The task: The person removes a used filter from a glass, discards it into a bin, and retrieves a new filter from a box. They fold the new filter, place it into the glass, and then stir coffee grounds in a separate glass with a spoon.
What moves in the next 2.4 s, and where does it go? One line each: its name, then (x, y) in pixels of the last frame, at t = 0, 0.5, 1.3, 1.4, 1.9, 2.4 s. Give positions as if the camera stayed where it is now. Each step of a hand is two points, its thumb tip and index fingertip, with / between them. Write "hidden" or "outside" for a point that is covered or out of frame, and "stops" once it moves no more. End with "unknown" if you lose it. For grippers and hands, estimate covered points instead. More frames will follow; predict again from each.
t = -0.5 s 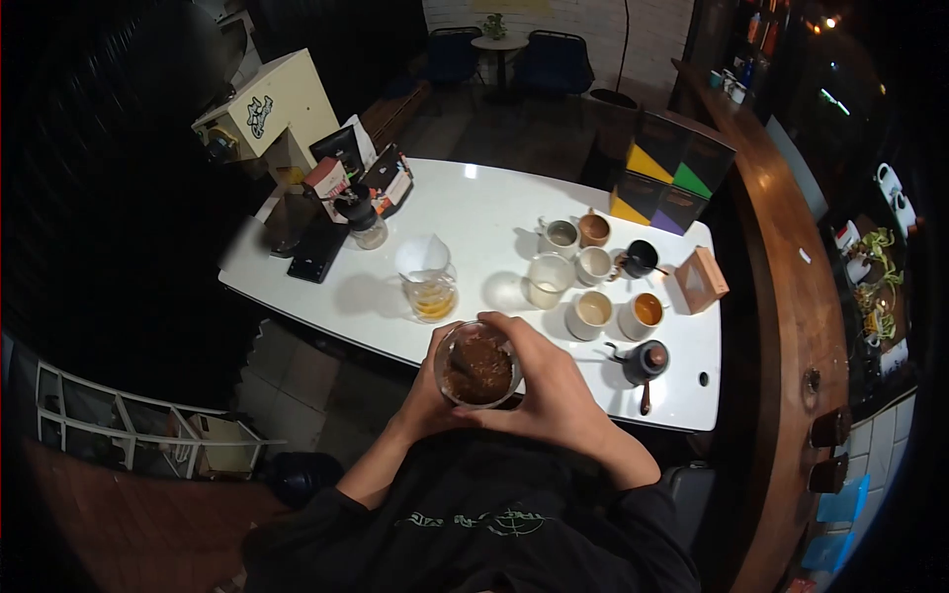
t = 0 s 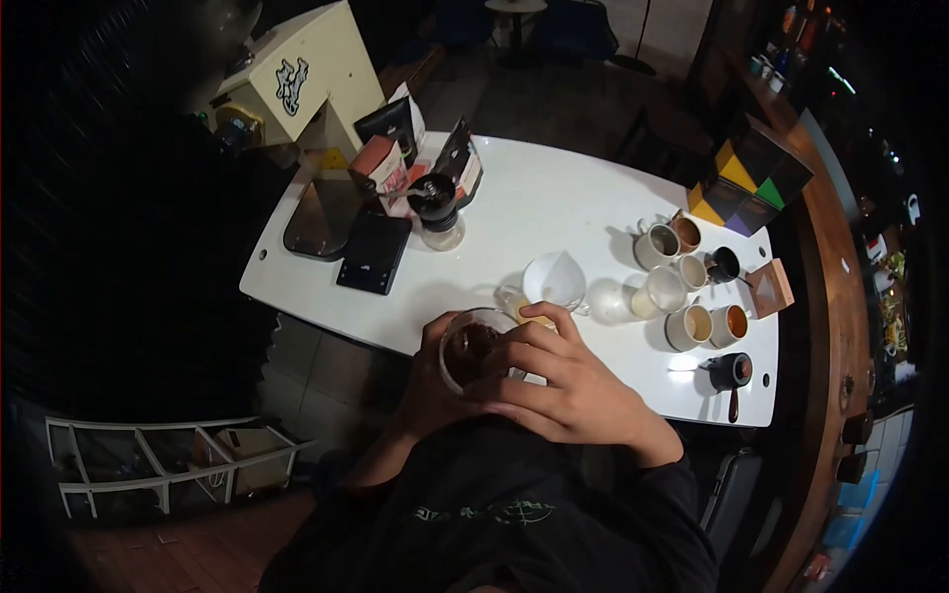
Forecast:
clear glass of coffee grounds: (477, 351) (477, 321) (498, 275) (497, 274) (487, 265) (488, 262)
dark stirring spoon: (589, 386) (459, 303) (517, 257) (515, 252) (510, 251) (517, 245)
left hand: (509, 405)/(460, 314) (503, 356)/(457, 274) (515, 315)/(469, 238) (512, 311)/(469, 237) (506, 290)/(447, 234) (496, 292)/(450, 232)
right hand: (495, 411)/(489, 394) (483, 329)/(474, 284) (546, 251)/(532, 246) (540, 248)/(528, 244) (531, 238)/(532, 242) (543, 241)/(533, 236)

